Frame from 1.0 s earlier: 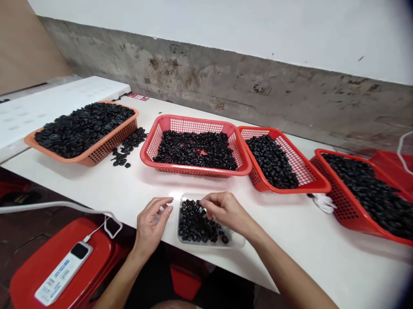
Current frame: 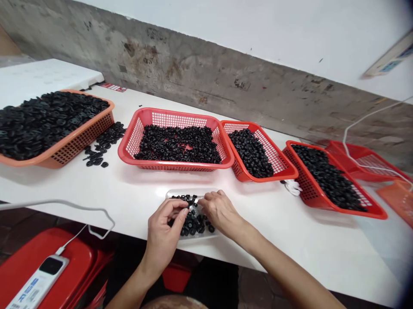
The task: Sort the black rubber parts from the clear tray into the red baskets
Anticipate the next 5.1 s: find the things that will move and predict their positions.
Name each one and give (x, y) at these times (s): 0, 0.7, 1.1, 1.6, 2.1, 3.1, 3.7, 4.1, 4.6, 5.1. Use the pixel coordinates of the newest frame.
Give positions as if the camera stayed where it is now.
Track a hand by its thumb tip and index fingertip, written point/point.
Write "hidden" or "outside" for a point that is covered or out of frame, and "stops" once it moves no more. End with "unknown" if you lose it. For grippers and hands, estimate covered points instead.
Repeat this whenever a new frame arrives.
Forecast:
black rubber part: (188, 207) (188, 208) (188, 211) (190, 211) (190, 209) (186, 207) (196, 200) (226, 159) (211, 162) (209, 156)
small black rubber insert: hidden hidden hidden hidden hidden hidden (203, 186) (206, 177) (211, 166) (216, 153)
left hand: (186, 210)/(188, 206) (183, 210)/(191, 208) (185, 210)/(192, 209) (188, 212)/(193, 201) (189, 210)/(196, 207) (184, 206)/(186, 205) (195, 197)/(196, 196) (229, 164)/(224, 164) (213, 163)/(212, 169) (210, 155)/(211, 152)
right hand: (204, 206)/(200, 209) (202, 210)/(202, 215) (202, 208)/(201, 212) (201, 206)/(195, 197) (195, 205)/(188, 189) (201, 204)/(199, 210) (204, 189)/(203, 189) (225, 162)/(224, 150) (217, 164)/(205, 158) (221, 155)/(214, 153)

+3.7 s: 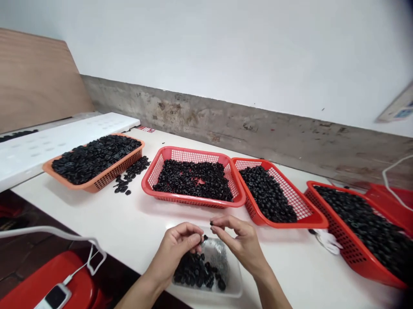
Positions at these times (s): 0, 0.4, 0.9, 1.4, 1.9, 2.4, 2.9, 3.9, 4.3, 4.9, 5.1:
black rubber part: (205, 238) (232, 199) (219, 200) (218, 193) (238, 184) (238, 184) (238, 184) (239, 184) (242, 189) stops
small black rubber insert: (212, 223) (215, 214) (220, 203) (224, 192) hidden hidden hidden hidden hidden hidden hidden
left hand: (203, 234)/(205, 233) (233, 204)/(231, 203) (221, 201)/(221, 206) (218, 193)/(220, 189) (239, 185)/(239, 177) (241, 182)/(239, 178) (244, 184)/(242, 190) (240, 181)/(243, 186) (244, 184)/(246, 192) stops
right hand: (213, 227)/(212, 226) (231, 201)/(229, 191) (224, 203)/(214, 195) (228, 194)/(222, 191) (243, 186)/(236, 181) (239, 188)/(237, 177) (235, 191)/(236, 179) (235, 188)/(235, 174) (237, 187)/(236, 176) (240, 188)/(239, 178) (241, 188)/(239, 179)

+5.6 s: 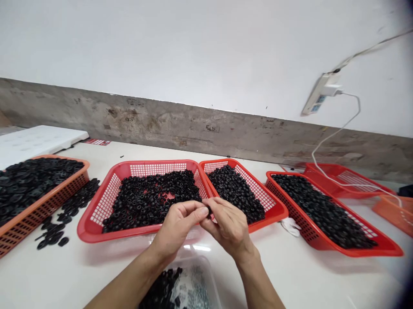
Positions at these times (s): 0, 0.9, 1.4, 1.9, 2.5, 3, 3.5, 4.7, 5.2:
black rubber part: (208, 210) (206, 214) (203, 214) (206, 210) (202, 205) (202, 202) (203, 208) hidden hidden
left hand: (210, 206)/(211, 220) (207, 211)/(211, 211) (208, 210)/(206, 208) (206, 208)/(207, 207) (204, 201)/(207, 201) (203, 200)/(206, 202) (206, 203)/(210, 206) (187, 190)/(188, 187) (177, 184)/(179, 182)
right hand: (202, 214)/(199, 200) (202, 216)/(199, 203) (197, 220)/(195, 200) (208, 210)/(201, 202) (203, 209)/(196, 195) (202, 208)/(198, 195) (198, 208)/(197, 198) (218, 194)/(222, 182) (199, 209)/(197, 208)

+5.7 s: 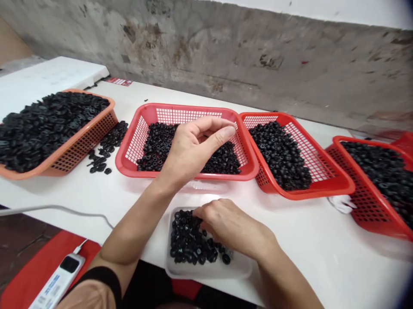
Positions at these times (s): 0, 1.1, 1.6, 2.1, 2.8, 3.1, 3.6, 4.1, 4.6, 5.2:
black rubber part: hidden hidden (207, 217) (241, 240) (194, 249) (194, 246) (203, 254) (208, 273) (202, 263) (206, 252)
right hand: (208, 218)/(203, 224) (204, 232)/(207, 223) (207, 229)/(205, 216) (246, 248)/(231, 234) (226, 223)/(220, 224) unknown

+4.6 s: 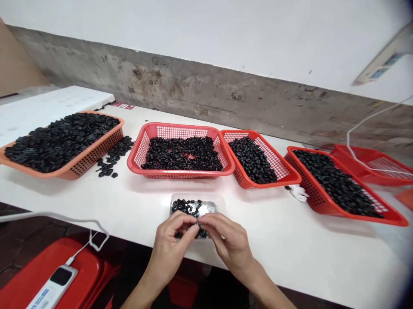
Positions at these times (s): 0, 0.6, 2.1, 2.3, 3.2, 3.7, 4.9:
black rubber part: (197, 222) (200, 219) (190, 226) (193, 222) (202, 210) stops
left hand: (196, 225)/(199, 225) (199, 219)/(204, 222) (187, 226)/(189, 223) (192, 224)/(195, 218) (203, 210)/(204, 212) (204, 206)/(205, 209) (201, 209)/(198, 197)
right hand: (207, 226)/(198, 222) (215, 221)/(209, 218) (207, 216)/(203, 219) (205, 216)/(203, 215) (208, 210)/(199, 206) (210, 207)/(201, 202) (206, 212)/(199, 200)

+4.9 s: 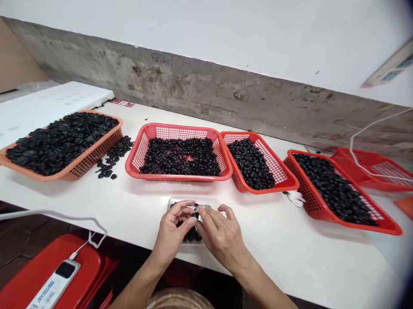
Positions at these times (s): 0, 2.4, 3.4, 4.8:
black rubber part: (196, 215) (197, 221) (200, 223) hidden
left hand: (196, 217)/(194, 203) (196, 221)/(197, 221) (201, 223)/(206, 226) (178, 207)/(177, 201)
right hand: (200, 220)/(194, 208) (226, 242)/(211, 231) (200, 226)/(198, 214) (224, 190)/(221, 186)

